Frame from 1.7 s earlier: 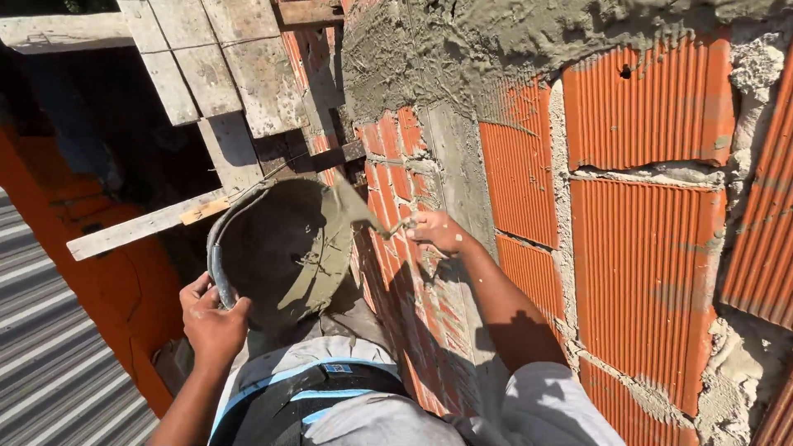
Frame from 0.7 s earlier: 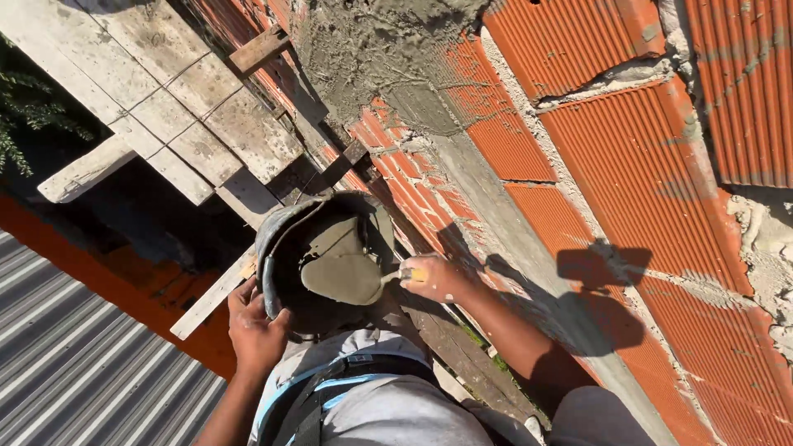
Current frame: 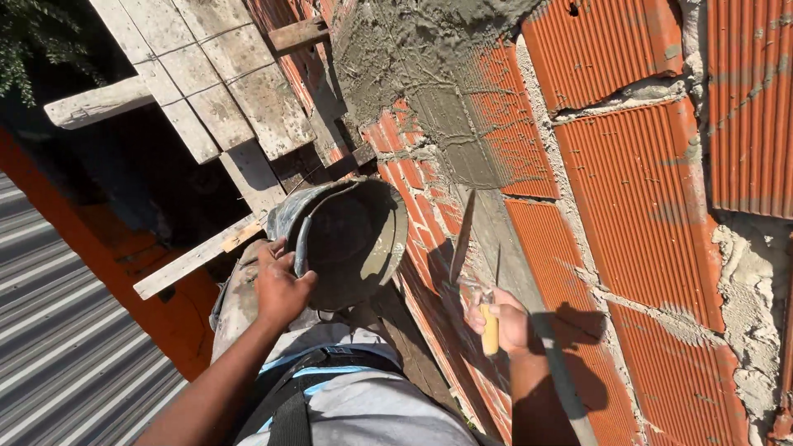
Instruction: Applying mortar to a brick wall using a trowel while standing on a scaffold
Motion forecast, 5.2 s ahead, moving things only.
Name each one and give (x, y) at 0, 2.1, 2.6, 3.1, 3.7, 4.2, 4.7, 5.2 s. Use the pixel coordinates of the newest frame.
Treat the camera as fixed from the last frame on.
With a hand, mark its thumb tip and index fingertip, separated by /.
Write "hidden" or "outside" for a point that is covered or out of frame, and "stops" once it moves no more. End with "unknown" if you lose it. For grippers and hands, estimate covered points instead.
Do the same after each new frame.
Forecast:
mortar-stained black bucket: (339, 243) hidden outside hidden hidden hidden hidden hidden
trowel with yellow handle: (468, 263) outside outside outside hidden hidden hidden hidden
left hand: (312, 277)/(283, 245) outside outside unknown
right hand: (488, 310)/(478, 301) outside outside outside unknown

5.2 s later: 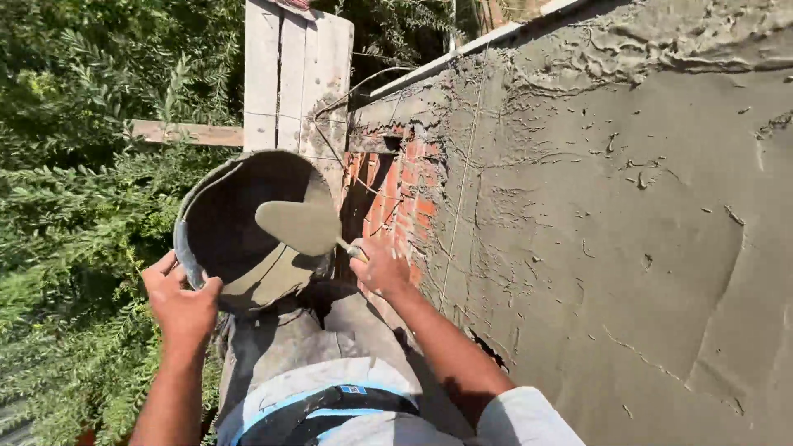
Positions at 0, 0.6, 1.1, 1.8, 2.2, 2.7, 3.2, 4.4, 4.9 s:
mortar-stained black bucket: (255, 230) (203, 123) (314, 107) (281, 112) (262, 101) (313, 103) (291, 109) (308, 117) (271, 112)
trowel with yellow handle: (316, 233) (471, 162) (325, 161) (351, 155) (456, 130) (337, 155) (339, 153) (340, 165) (383, 144)
left hand: (209, 280)/(206, 273) (167, 166)/(162, 164) (282, 142)/(274, 134) (239, 141)/(234, 134) (229, 130)/(223, 125) (280, 139)/(276, 131) (249, 130)/(249, 123) (272, 141)/(270, 137) (237, 130)/(233, 129)
right hand: (357, 262)/(353, 251) (468, 181)/(466, 183) (343, 161)/(347, 163) (380, 163)/(380, 157) (443, 150)/(442, 156) (344, 161)/(345, 164) (362, 172)/(367, 174) (341, 175)/(346, 178) (391, 152)/(389, 151)

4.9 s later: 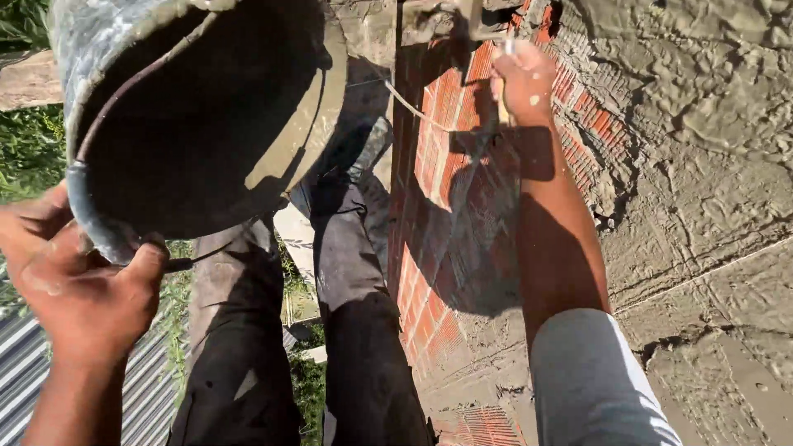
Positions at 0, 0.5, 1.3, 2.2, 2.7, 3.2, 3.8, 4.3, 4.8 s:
mortar-stained black bucket: (198, 109) (213, 120) (194, 104) (322, 133) (203, 132) (221, 164) (344, 233) (176, 237) (273, 334)
trowel with yellow handle: (481, 31) (320, 139) (478, 22) (409, 130) (402, 73) (445, 150) (409, 208) (392, 203) (481, 336)
left hand: (143, 244)/(130, 254) (184, 236)/(165, 230) (165, 223)/(144, 208) (263, 270)/(248, 274) (179, 264)/(147, 255) (194, 292)/(166, 275) (246, 393)/(232, 381) (140, 387)/(99, 389) (237, 417)/(218, 414)
right hand: (499, 56)/(493, 53) (358, 183)/(367, 173) (501, 69)/(499, 59) (412, 155)/(426, 150) (446, 115)/(438, 101) (466, 207)/(471, 190) (405, 226)/(419, 209) (452, 247)/(450, 222) (491, 372)/(490, 376)

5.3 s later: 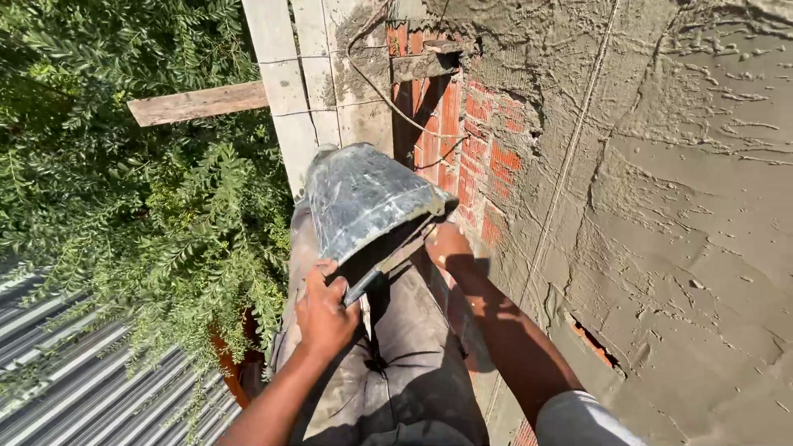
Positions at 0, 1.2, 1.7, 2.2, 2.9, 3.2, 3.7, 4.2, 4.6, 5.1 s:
mortar-stained black bucket: (372, 217) (328, 292) (384, 278) (358, 307) (303, 304) (379, 321) (380, 362) (356, 386) (302, 361) (367, 384)
trowel with yellow handle: (424, 233) (533, 259) (415, 278) (371, 270) (589, 278) (386, 333) (407, 305) (384, 370) (514, 231) (384, 400)
left hand: (354, 299)/(346, 288) (291, 354)/(283, 353) (363, 362)/(350, 356) (301, 365)/(293, 353) (268, 364)/(255, 355) (337, 395)/(332, 365) (352, 433)/(357, 413) outside/(285, 440) (278, 435)/(237, 423) outside/(349, 431)
right hand: (431, 239)/(437, 240) (531, 284)/(529, 284) (416, 286)/(424, 275) (418, 295)/(418, 284) (553, 312)/(554, 301) (408, 354)/(407, 344) (411, 318)/(418, 309) (431, 380)/(423, 364) (514, 268)/(510, 261) (409, 394)/(407, 387)

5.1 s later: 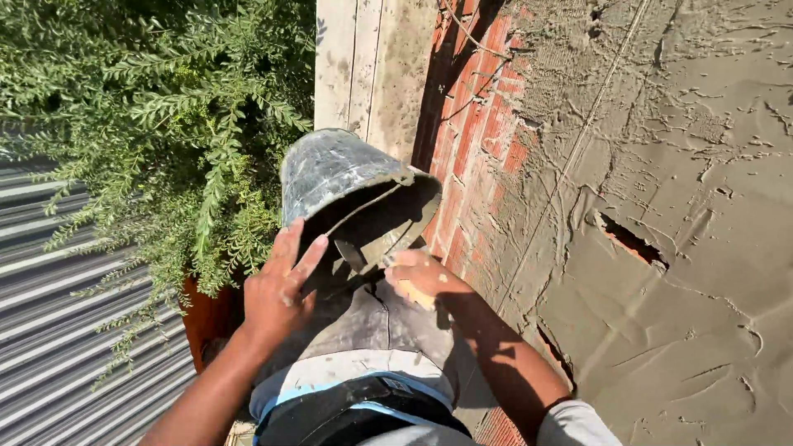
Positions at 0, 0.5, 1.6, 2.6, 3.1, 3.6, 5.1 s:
mortar-stained black bucket: (356, 206) (357, 202) (330, 214) (373, 295) (418, 303) (423, 294) (156, 247)
trowel with yellow handle: (365, 261) (401, 196) (542, 202) (406, 205) (421, 231) (385, 257) (461, 159)
left hand: (308, 290)/(322, 243) (310, 274)/(328, 211) (281, 257)/(263, 209) (290, 330)/(307, 270) (328, 327)/(375, 269) (327, 317)/(390, 273) (94, 347)/outside
right hand: (397, 257)/(395, 257) (397, 209)/(404, 203) (548, 227)/(544, 219) (393, 242)/(395, 209) (416, 269)/(415, 249) (401, 283)/(401, 262) (477, 200)/(475, 199)

